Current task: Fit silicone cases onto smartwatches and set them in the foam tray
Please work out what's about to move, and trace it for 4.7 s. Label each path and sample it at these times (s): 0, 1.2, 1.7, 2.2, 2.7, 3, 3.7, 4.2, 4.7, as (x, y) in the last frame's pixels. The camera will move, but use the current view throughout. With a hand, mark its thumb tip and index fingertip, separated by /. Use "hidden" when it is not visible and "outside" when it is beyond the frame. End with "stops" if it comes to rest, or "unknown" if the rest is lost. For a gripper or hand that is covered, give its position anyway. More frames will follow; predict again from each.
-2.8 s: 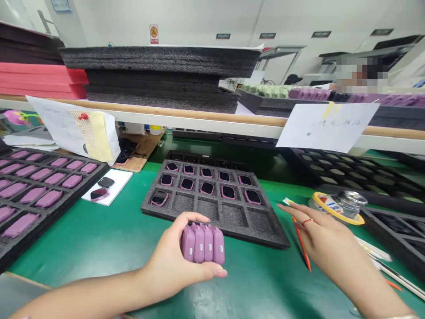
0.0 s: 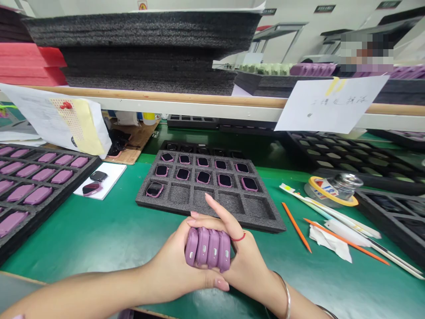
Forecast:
purple smartwatch: (224, 252) (230, 269) (220, 255) (223, 258) (223, 256) (220, 249) (218, 252) (225, 266) (223, 261)
purple smartwatch: (213, 248) (218, 258) (209, 254) (212, 256) (213, 254) (209, 246) (208, 251) (214, 263) (213, 257)
purple smartwatch: (203, 246) (206, 256) (199, 255) (202, 257) (202, 255) (199, 245) (199, 251) (204, 264) (202, 259)
purple smartwatch: (191, 246) (194, 256) (187, 255) (190, 257) (190, 255) (189, 244) (188, 252) (193, 265) (191, 259)
left hand: (231, 289)/(211, 230) (227, 273)/(225, 237) (227, 281)/(214, 233) (232, 287)/(216, 236) (233, 289)/(216, 236) (230, 280)/(210, 231) (227, 277)/(213, 232) (220, 277)/(221, 242) (220, 274)/(218, 236)
right hand: (192, 260)/(201, 202) (198, 271)/(217, 211) (239, 288)/(239, 197) (229, 226)/(214, 197) (219, 222)/(199, 205) (216, 220)/(198, 206) (218, 225)/(197, 207) (220, 244)/(193, 213) (226, 224)/(197, 209)

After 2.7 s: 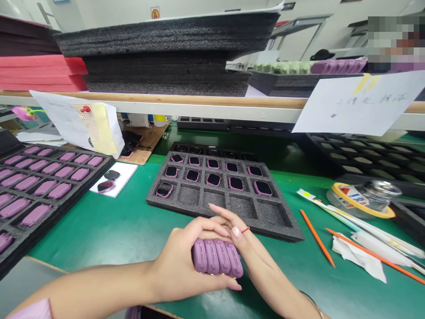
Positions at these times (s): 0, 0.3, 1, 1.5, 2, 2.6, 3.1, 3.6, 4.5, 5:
purple smartwatch: (234, 260) (230, 253) (229, 255) (237, 270) (235, 265) (239, 258) (246, 264) (231, 260) (229, 256) (227, 249)
purple smartwatch: (223, 257) (219, 249) (219, 253) (225, 266) (223, 261) (227, 255) (234, 259) (220, 254) (209, 236) (207, 231)
purple smartwatch: (212, 257) (209, 247) (209, 253) (214, 266) (212, 261) (216, 256) (221, 254) (210, 249) (201, 234) (199, 229)
purple smartwatch: (200, 256) (198, 245) (198, 253) (203, 267) (201, 260) (206, 262) (209, 251) (200, 246) (192, 234) (191, 229)
clear screen film: hidden hidden hidden hidden hidden hidden hidden hidden (272, 212) (250, 230)
left hand: (244, 295)/(227, 239) (242, 285)/(220, 234) (238, 282)/(224, 235) (231, 282)/(232, 245) (230, 278)/(229, 239) (241, 290)/(239, 239) (254, 306)/(246, 244) (253, 296)/(239, 248) (212, 239)/(237, 240) (210, 230)/(235, 237)
right hand: (230, 225)/(210, 207) (227, 222)/(208, 208) (230, 228)/(208, 209) (231, 247)/(203, 215) (238, 228)/(207, 211) (202, 282)/(211, 206) (207, 272)/(223, 211) (204, 263)/(215, 213) (289, 210)/(287, 218) (265, 251)/(260, 247)

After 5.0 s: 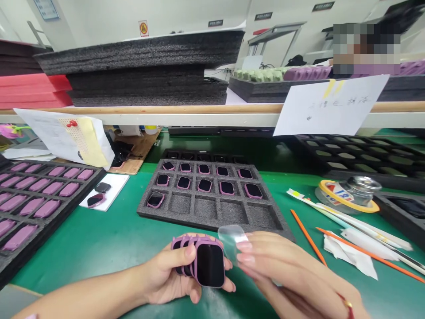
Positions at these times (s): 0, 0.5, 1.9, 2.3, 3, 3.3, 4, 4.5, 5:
purple smartwatch: (210, 264) (208, 258) (255, 217) stops
purple smartwatch: (193, 245) (195, 243) (197, 252) (200, 255) (200, 262) (200, 262) (200, 263) (200, 261) (208, 263)
purple smartwatch: (185, 243) (186, 244) (184, 254) (187, 259) (185, 262) (185, 262) (184, 263) (186, 262) (191, 260)
purple smartwatch: (177, 244) (178, 247) (177, 257) (180, 262) (178, 264) (178, 264) (177, 265) (179, 265) (183, 264)
clear screen film: hidden hidden hidden (201, 249) (222, 222) (230, 231) (222, 213) (204, 263) hidden
left hand: (195, 244)/(221, 248) (200, 251)/(215, 244) (191, 220)/(208, 250) (196, 224)/(209, 252) (197, 228)/(214, 252) (197, 231)/(213, 253) (197, 232)/(214, 252) (195, 230)/(212, 252) (199, 231)/(207, 258)

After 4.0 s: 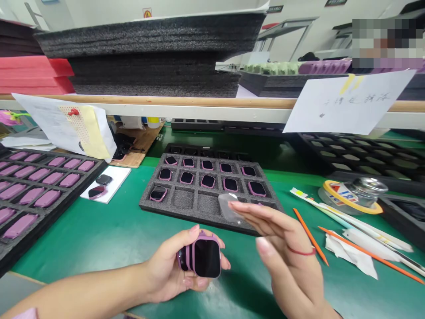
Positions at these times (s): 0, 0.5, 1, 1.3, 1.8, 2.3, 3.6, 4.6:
purple smartwatch: (207, 257) (207, 255) (216, 257) (212, 258) (214, 257) (237, 208) stops
purple smartwatch: (190, 257) (192, 256) (196, 254) (192, 260) (194, 260) (201, 246) (207, 253) (208, 253)
purple smartwatch: (182, 258) (184, 258) (188, 257) (186, 262) (187, 261) (188, 255) (191, 258) (190, 260)
clear screen film: (230, 208) (211, 258) hidden hidden hidden hidden hidden hidden
left hand: (203, 226)/(219, 246) (202, 224)/(218, 246) (206, 225)/(212, 252) (205, 225)/(220, 250) (204, 227)/(218, 245) (205, 220)/(213, 241) (205, 219)/(212, 252) (203, 220)/(221, 249)
right hand: (259, 238)/(247, 210) (244, 292)/(212, 277) (202, 272)/(206, 235) (203, 273)/(206, 233) (210, 265)/(209, 230) (239, 209)/(233, 197) (211, 264)/(212, 266) (259, 291)/(220, 270)

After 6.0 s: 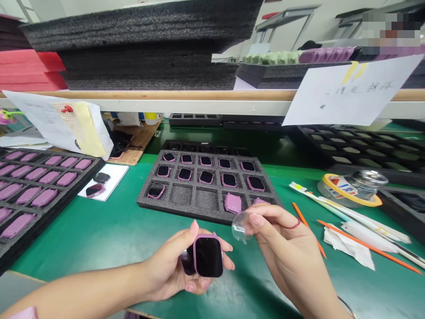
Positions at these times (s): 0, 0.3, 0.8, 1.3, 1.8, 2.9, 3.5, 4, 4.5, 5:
purple smartwatch: (208, 256) (209, 257) (210, 256) (209, 254) (209, 248) (203, 199) stops
purple smartwatch: (188, 261) (189, 261) (190, 261) (192, 262) (189, 256) (203, 246) (206, 247) (207, 251) stops
clear screen film: (242, 227) (231, 226) (240, 229) (210, 253) hidden hidden hidden hidden hidden hidden
clear screen film: hidden hidden hidden hidden hidden hidden hidden (253, 228) (237, 216) (227, 229)
left hand: (202, 218)/(229, 249) (205, 218)/(230, 253) (206, 220)/(228, 250) (207, 221)/(220, 250) (201, 214)/(220, 245) (200, 214)/(215, 246) (201, 213)/(226, 243) (203, 215)/(231, 242) (202, 215)/(231, 244) (201, 215)/(228, 243)
right hand: (249, 214)/(246, 214) (237, 217)/(242, 223) (244, 217)/(244, 217) (217, 245)/(215, 232) (209, 260)/(208, 227) (198, 270)/(204, 256) (224, 247)/(233, 243) (255, 214)/(257, 224) (247, 228)/(249, 230) (240, 242)/(233, 242)

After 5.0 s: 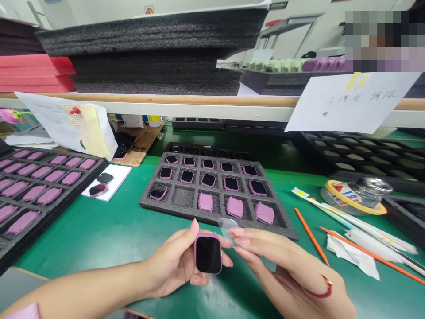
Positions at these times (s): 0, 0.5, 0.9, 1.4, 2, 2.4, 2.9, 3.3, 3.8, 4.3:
purple smartwatch: (208, 253) (208, 252) (209, 255) (210, 217) (185, 197) stops
purple smartwatch: (159, 192) (159, 192) (159, 192) (159, 192) (153, 191) (150, 191) (163, 169) (179, 197) (192, 239) (201, 255)
purple smartwatch: (166, 174) (166, 174) (166, 174) (166, 174) (166, 174) (166, 174) (164, 176) (183, 202) (199, 242) (213, 256)
purple smartwatch: (209, 180) (209, 180) (209, 180) (209, 180) (204, 179) (196, 165) (190, 169) (249, 205) (219, 244) (235, 266)
purple smartwatch: (187, 176) (187, 176) (187, 176) (187, 176) (187, 176) (187, 176) (186, 176) (231, 197) (207, 239) (224, 260)
clear screen film: (229, 231) (209, 249) hidden hidden hidden hidden hidden hidden hidden hidden
left hand: (203, 217)/(230, 246) (203, 218)/(218, 242) (202, 217)/(213, 245) (205, 222)/(211, 253) (169, 195)/(171, 199) (158, 187)/(158, 183) (170, 172)/(167, 168) (201, 200)/(193, 203) (215, 222)/(221, 233) (211, 221)/(230, 246)
right hand: (242, 245)/(235, 244) (220, 280)/(206, 269) (199, 278)/(206, 235) (203, 226)/(203, 204) (204, 178)/(205, 177) (191, 169)/(193, 167) (180, 173)/(183, 170) (235, 202)/(234, 189) (203, 253)/(205, 227) (204, 264)/(212, 208)

